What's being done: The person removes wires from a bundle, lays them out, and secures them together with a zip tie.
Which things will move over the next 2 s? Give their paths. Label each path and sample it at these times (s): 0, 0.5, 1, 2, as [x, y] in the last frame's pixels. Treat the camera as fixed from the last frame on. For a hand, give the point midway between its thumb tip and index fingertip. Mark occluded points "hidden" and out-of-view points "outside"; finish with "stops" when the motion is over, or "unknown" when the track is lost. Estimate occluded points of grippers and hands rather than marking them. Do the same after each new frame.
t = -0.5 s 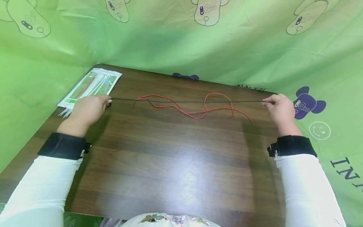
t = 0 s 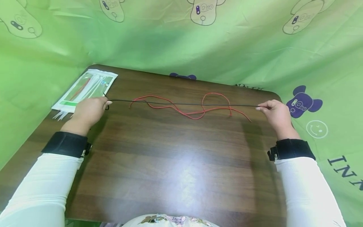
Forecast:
black wire: [107, 106] [105, 94] [106, 97] [100, 120]

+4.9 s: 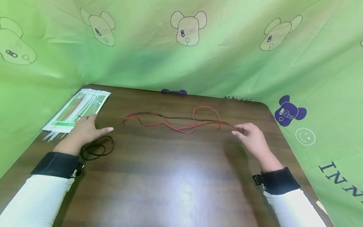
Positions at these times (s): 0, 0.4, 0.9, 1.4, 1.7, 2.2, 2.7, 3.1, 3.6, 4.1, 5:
black wire: [99, 147] [99, 147] [107, 149] [104, 148] [103, 149] [97, 149] [140, 146] [160, 143] [160, 155] [162, 150] [166, 133]
left hand: [101, 121] [104, 136] [107, 141] [97, 141] [95, 139] [101, 128] [143, 130] [161, 131] [170, 130] [167, 132] [162, 130]
right hand: [237, 130] [225, 141] [209, 147] [205, 147] [203, 146] [198, 139] [175, 130] [178, 126] [180, 126] [189, 122] [217, 119]

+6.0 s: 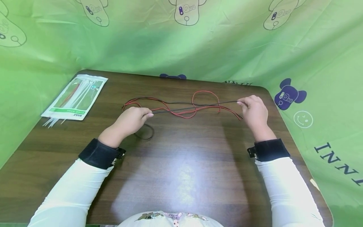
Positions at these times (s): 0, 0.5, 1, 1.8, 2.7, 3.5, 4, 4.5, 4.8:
black wire: [173, 110] [178, 109] [183, 107] [185, 104] [186, 102] [185, 105] stops
left hand: [151, 116] [139, 115] [125, 113] [103, 101] [109, 96] [114, 101] [117, 104] stops
right hand: [241, 101] [253, 100] [261, 103] [267, 104] [262, 105] [253, 111] [253, 113] [252, 112] [255, 106]

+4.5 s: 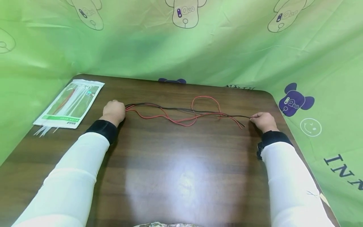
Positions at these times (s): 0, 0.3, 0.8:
right hand: [255, 118] [259, 112] unknown

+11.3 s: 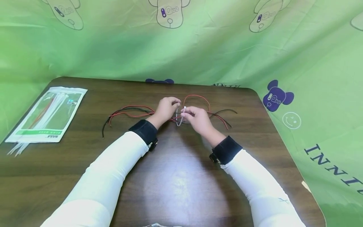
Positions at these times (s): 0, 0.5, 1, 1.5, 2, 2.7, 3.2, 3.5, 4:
right hand: [182, 113] [181, 107] [182, 107] [182, 108] [182, 109] [183, 109] [184, 109] [184, 109] [183, 105]

